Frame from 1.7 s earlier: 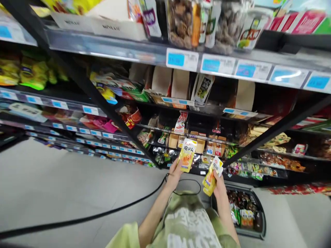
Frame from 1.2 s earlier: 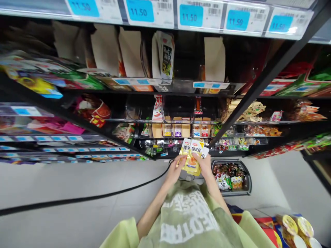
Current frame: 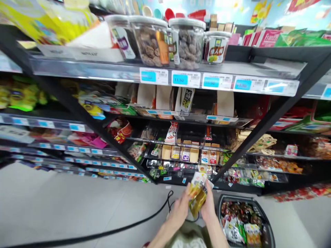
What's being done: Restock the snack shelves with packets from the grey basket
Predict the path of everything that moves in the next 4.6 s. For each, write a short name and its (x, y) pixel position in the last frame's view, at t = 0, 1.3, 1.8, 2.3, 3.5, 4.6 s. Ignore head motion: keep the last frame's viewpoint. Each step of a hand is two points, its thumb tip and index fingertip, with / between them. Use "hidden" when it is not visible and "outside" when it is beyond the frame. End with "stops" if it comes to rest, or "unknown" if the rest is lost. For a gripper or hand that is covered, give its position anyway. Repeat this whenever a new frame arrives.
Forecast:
stack of yellow snack packets: (198, 192) (200, 194) (206, 186) (204, 187) (210, 180) (183, 175)
left hand: (186, 198)/(192, 185) (200, 202)/(200, 189) (188, 181)/(194, 181) unknown
right hand: (207, 181)/(200, 181) (200, 181)/(203, 180) (214, 177)/(215, 175) (209, 179)/(208, 176) (203, 181)/(210, 172) (176, 177)/(183, 172)

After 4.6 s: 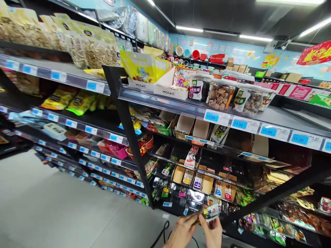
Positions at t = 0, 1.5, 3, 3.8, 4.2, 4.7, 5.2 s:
stack of yellow snack packets: (207, 214) (193, 178) (195, 183) (185, 204) (188, 215) (223, 213) (252, 225)
left hand: (193, 226)/(204, 213) (188, 179)/(193, 180) (188, 182)/(190, 191) (182, 211)/(186, 205) (181, 221)/(185, 217) (219, 221)/(217, 216) (248, 239)/(243, 235)
right hand: (201, 215)/(206, 209) (199, 174)/(197, 176) (201, 182)/(200, 182) unknown

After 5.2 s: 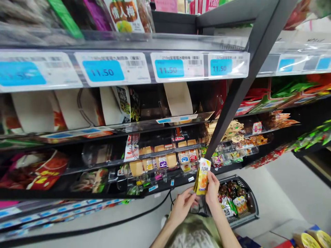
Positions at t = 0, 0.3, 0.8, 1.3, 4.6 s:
stack of yellow snack packets: (202, 176) (202, 177) (207, 177) (207, 177) (211, 179)
yellow cardboard display box with white flap: (179, 105) (179, 105) (179, 105) (179, 105) (188, 102)
left hand: (195, 193)/(197, 187) (186, 174)/(188, 173) (175, 120)/(178, 115) (169, 112)/(177, 112) (195, 96)/(202, 93)
right hand: (208, 172)/(206, 173) (208, 173)/(205, 174) (214, 174)/(211, 174) (214, 173)/(210, 173) (218, 176)/(215, 175)

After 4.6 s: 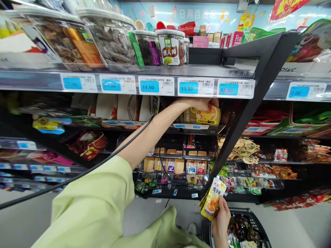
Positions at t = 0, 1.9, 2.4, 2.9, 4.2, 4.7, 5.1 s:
stack of yellow snack packets: (213, 198) (188, 191) (143, 207) (89, 212) (122, 188) (118, 189) (117, 187)
yellow cardboard display box with white flap: (204, 115) (194, 111) stops
left hand: (209, 110)/(216, 108) (184, 208)/(186, 196) (140, 233)/(145, 194) (87, 223)/(74, 210) (104, 200)/(120, 190) (102, 203)/(116, 191) (103, 199)/(116, 190)

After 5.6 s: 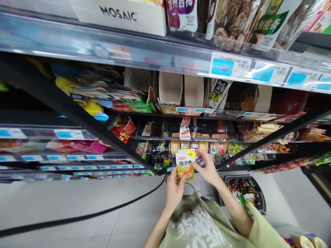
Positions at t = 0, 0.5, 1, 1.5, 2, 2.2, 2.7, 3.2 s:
stack of yellow snack packets: (185, 165) (181, 172) (177, 175) (182, 181) (198, 185) (205, 186) (223, 193) (222, 195)
left hand: (185, 173)/(181, 164) (175, 178)/(168, 171) (164, 177)/(161, 172) (169, 179)/(171, 179) (187, 180)/(187, 180) (194, 181)/(193, 182) (215, 188)/(214, 189) (225, 209)/(215, 191)
right hand: (192, 162)/(193, 152) (186, 169)/(189, 165) (180, 176)/(183, 166) (182, 180)/(188, 171) (198, 182)/(204, 176) (206, 183)/(211, 178) (224, 187)/(227, 185) (222, 189)/(226, 185)

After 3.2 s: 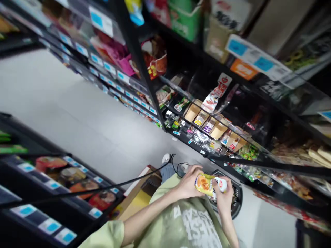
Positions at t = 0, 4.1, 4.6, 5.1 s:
stack of yellow snack packets: (209, 185) hidden (217, 189) (241, 201)

